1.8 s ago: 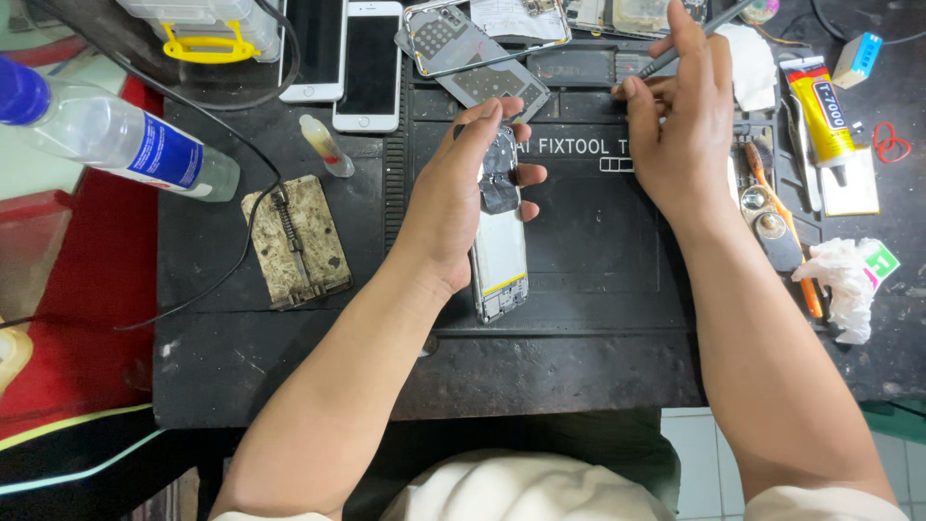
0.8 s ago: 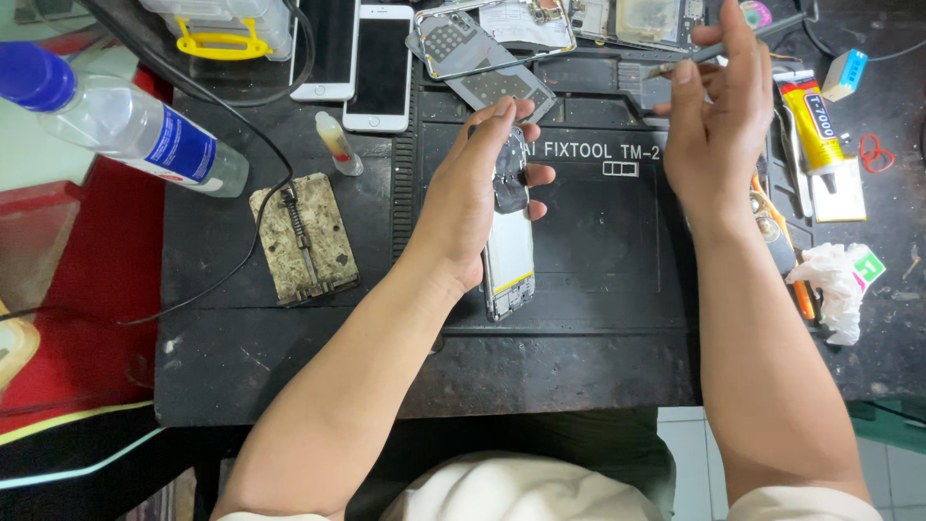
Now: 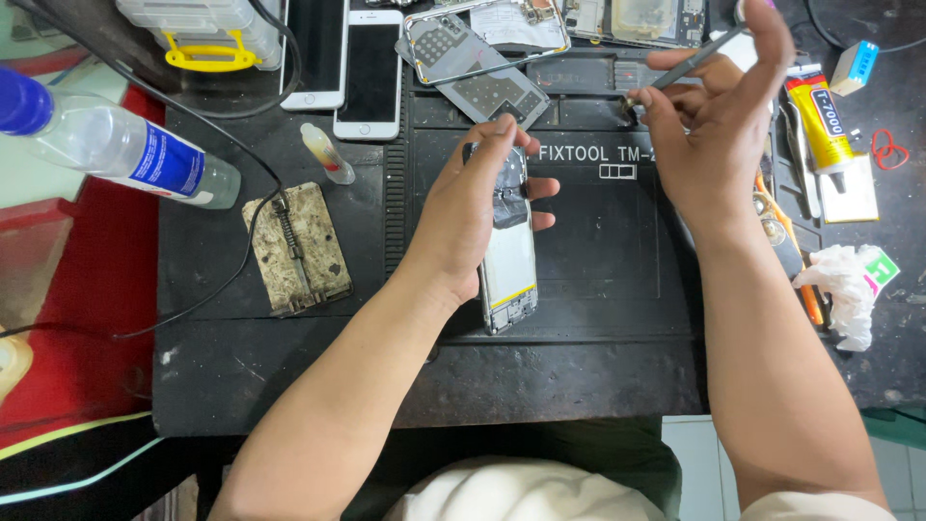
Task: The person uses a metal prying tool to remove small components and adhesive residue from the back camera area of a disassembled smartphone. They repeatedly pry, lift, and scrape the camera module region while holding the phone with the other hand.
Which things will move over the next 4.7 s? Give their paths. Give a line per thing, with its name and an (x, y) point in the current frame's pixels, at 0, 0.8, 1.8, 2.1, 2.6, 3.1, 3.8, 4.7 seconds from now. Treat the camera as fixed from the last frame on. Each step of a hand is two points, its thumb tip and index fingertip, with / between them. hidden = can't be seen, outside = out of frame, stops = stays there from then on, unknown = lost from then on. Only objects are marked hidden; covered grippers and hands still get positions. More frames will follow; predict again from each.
disassembled smartphone: (508, 237) (549, 260) (553, 258) (551, 258) (550, 258) (549, 258) (544, 245) (545, 243)
gray precision screwdriver: (692, 64) (735, 176) (740, 172) (739, 174) (732, 172) (722, 165) (726, 130) (736, 177)
left hand: (512, 121)/(524, 139) (597, 183)/(604, 178) (589, 178)/(608, 185) (591, 178)/(607, 186) (592, 180)/(603, 188) (571, 164)/(602, 181) (503, 160)/(574, 117) (493, 171)/(573, 113)
right hand: (652, 89)/(748, 15) (669, 172)/(870, 163) (664, 171)/(867, 147) (654, 171)/(860, 142) (649, 173)/(865, 139) (650, 175)/(867, 114) (713, 136)/(833, 81) (681, 191)/(890, 118)

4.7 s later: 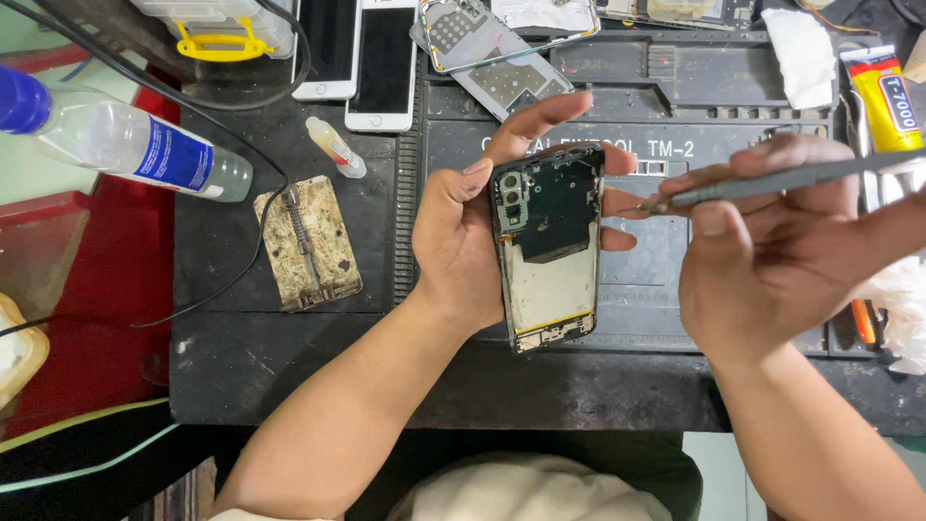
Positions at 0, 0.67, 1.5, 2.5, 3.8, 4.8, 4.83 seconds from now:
disassembled smartphone: (550, 250) (569, 252) (564, 245) (550, 222) (539, 226) (542, 265) (543, 265)
gray precision screwdriver: (774, 182) (748, 236) (706, 243) (666, 230) (780, 52) (736, 99) (736, 101)
left hand: (494, 173)/(588, 106) (581, 239)/(559, 79) (567, 237)/(537, 74) (557, 220)/(531, 77) (566, 195)/(568, 137) (582, 156)/(608, 161) (585, 157)/(611, 168)
right hand: (708, 195)/outside (677, 231)/(901, 254) (654, 238)/(811, 266) (651, 231)/(692, 230) (795, 47)/(796, 33) (705, 105)/(855, 4) (704, 109)/(857, 7)

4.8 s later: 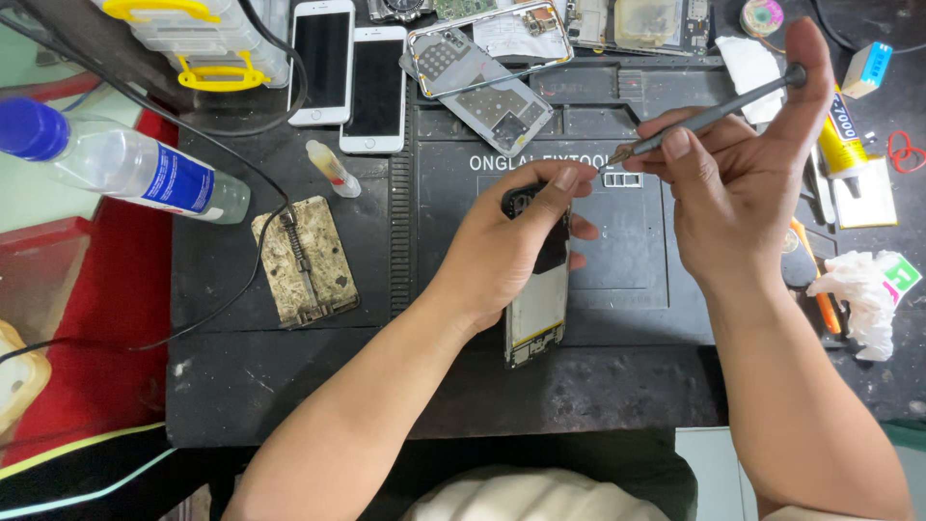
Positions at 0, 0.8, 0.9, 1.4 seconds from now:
gray precision screwdriver: (702, 119) (715, 154) stops
left hand: (572, 171)/(596, 181) (575, 174)/(580, 218) (576, 175)/(579, 221) (576, 178)/(593, 209)
right hand: (675, 127)/(797, 38) (659, 173)/(855, 103) (653, 174)/(860, 109) (646, 180)/(853, 115)

